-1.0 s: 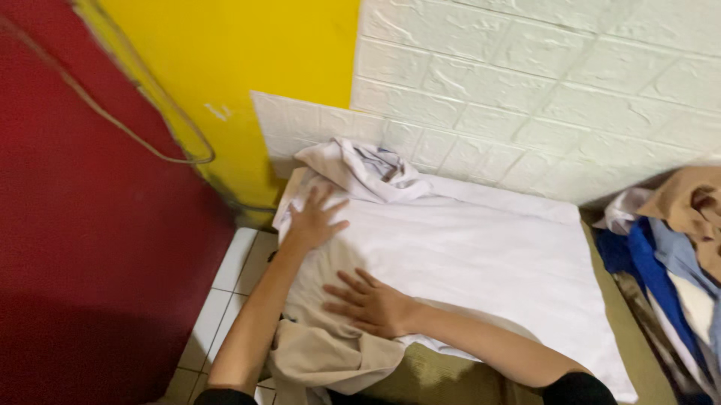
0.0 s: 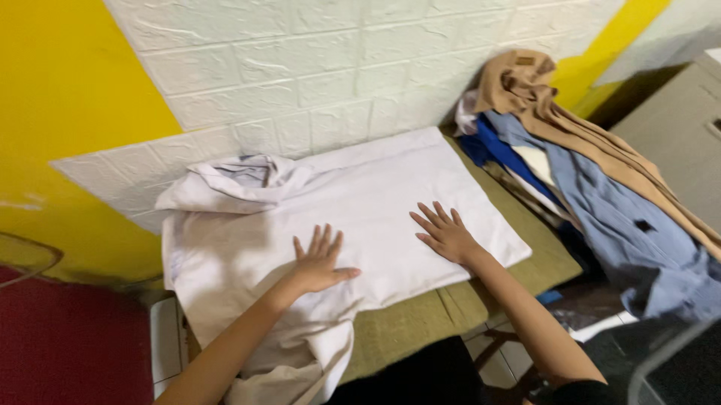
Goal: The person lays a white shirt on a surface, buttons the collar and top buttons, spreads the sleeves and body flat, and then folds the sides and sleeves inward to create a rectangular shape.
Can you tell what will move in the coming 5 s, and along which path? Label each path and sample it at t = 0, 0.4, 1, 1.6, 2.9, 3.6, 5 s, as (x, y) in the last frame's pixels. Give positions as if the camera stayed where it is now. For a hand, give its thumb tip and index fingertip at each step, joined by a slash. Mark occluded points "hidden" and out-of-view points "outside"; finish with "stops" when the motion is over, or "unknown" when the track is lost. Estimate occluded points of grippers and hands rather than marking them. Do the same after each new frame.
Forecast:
white shirt: (327, 236) (331, 244) (322, 226) (311, 216) (320, 213) stops
left hand: (359, 272)/(340, 231) (359, 327)/(371, 281) (317, 280)/(324, 273) (309, 246)/(299, 240) (328, 232)/(320, 232) (273, 261)/(246, 257) (198, 299)/(182, 309)
right hand: (420, 237)/(414, 214) (470, 279)/(468, 242) (497, 215)/(497, 214) (464, 194)/(471, 191) (429, 216)/(427, 197) (362, 306)/(318, 291) (300, 228)/(307, 224)

